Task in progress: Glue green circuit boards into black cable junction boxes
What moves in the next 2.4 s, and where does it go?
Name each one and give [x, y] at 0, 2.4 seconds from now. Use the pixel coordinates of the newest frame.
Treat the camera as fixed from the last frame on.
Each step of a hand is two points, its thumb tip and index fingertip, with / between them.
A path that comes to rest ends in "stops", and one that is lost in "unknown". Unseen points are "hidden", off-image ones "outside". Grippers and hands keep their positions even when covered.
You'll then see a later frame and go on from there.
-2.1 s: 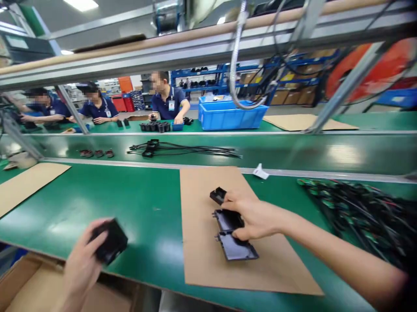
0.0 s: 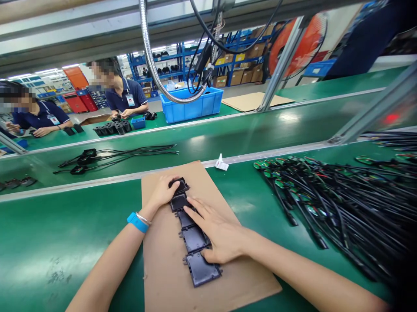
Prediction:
left hand: [180, 180]/[180, 178] [309, 221]/[297, 212]
right hand: [208, 256]/[186, 207] outside/[371, 184]

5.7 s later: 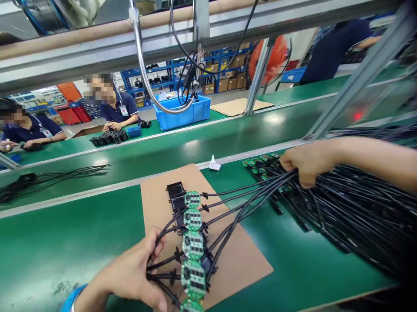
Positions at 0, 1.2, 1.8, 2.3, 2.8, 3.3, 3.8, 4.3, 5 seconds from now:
round green circuit board with cables: [192, 199] [181, 188] [179, 184] stops
round green circuit board with cables: [192, 220] [178, 194] [178, 194] [178, 194] [182, 197] [182, 201] stops
round green circuit board with cables: [193, 245] [194, 239] [194, 239] [194, 239] [194, 239] [194, 239] [192, 231] [189, 218] [186, 216]
round green circuit board with cables: [194, 277] hidden [187, 231] [187, 231] [187, 231] [187, 231] [187, 231] [187, 231] [192, 272]
left hand: [161, 311]/[164, 237] [169, 207]/[163, 204] [160, 198]/[161, 200] [156, 194]/[155, 199] [163, 210]/[164, 211] [168, 216]/[168, 215] [175, 233]/[177, 230] [172, 221]/[170, 226] [193, 284]/[188, 257]

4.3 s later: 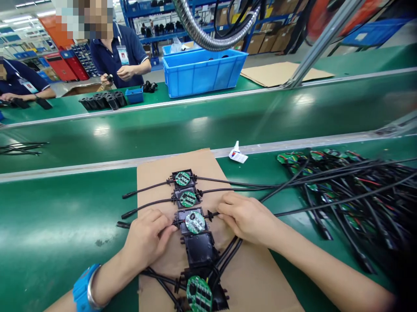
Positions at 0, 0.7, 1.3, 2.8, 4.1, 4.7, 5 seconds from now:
round green circuit board with cables: [199, 295] outside [205, 259] [203, 253] stops
round green circuit board with cables: hidden hidden outside [210, 303] [210, 292] stops
white glue tube: [238, 154] [238, 154] [238, 154] [238, 154] [242, 151] [185, 194] [188, 196]
left hand: [172, 225]/[168, 230] outside/[189, 281] [168, 256]/[168, 263] [169, 287]/[164, 288] [176, 283]/[173, 265] [194, 213]/[192, 210] [201, 209]/[193, 202]
right hand: [223, 212]/[226, 219] outside [222, 250]/[223, 242] [289, 192]/[290, 193] [236, 154]/[236, 155] [196, 212]/[199, 213] [198, 203]/[202, 211]

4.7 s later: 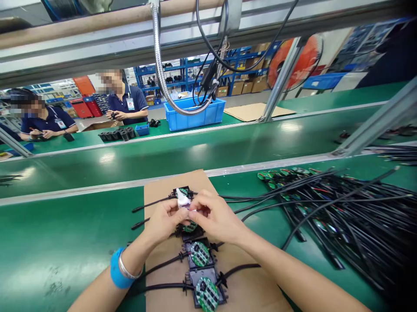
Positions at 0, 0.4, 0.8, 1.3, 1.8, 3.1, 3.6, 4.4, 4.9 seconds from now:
white glue tube: [183, 199] [186, 202] [194, 202] [196, 192] [185, 187] [192, 188] [194, 188] [194, 204] [197, 201]
left hand: [189, 207]/[189, 212] [194, 206]/[190, 207] [195, 205]/[191, 215] [179, 215]/[184, 219] [172, 210]/[177, 211] [172, 211]/[177, 211] [177, 228]/[187, 217] [177, 234]/[188, 219] [177, 234]/[188, 218]
right hand: [191, 211]/[194, 213] [193, 206]/[196, 212] [193, 204]/[187, 199] [193, 192]/[198, 198] [180, 187]/[188, 190] [186, 188]/[195, 190] [187, 188]/[197, 190] [187, 204]/[198, 206] [189, 200]/[199, 202]

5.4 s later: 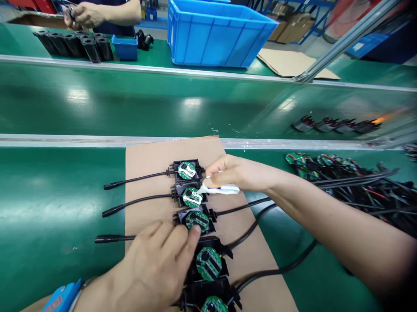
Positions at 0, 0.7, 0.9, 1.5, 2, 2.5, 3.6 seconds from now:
white glue tube: [218, 189] [214, 228] [222, 234] [225, 224] [229, 225] [232, 288] [250, 301]
left hand: [181, 248]/[198, 225] [183, 271]/[200, 240] [179, 269]/[198, 239] [176, 271]/[198, 238] [176, 274]/[198, 244] [219, 287]/[207, 271] [195, 250]/[192, 242]
right hand: [204, 186]/[222, 188] [198, 221]/[215, 230] [205, 228]/[227, 235] [208, 219]/[224, 227] [212, 221]/[228, 228] [211, 273]/[231, 286] [228, 286]/[259, 308]

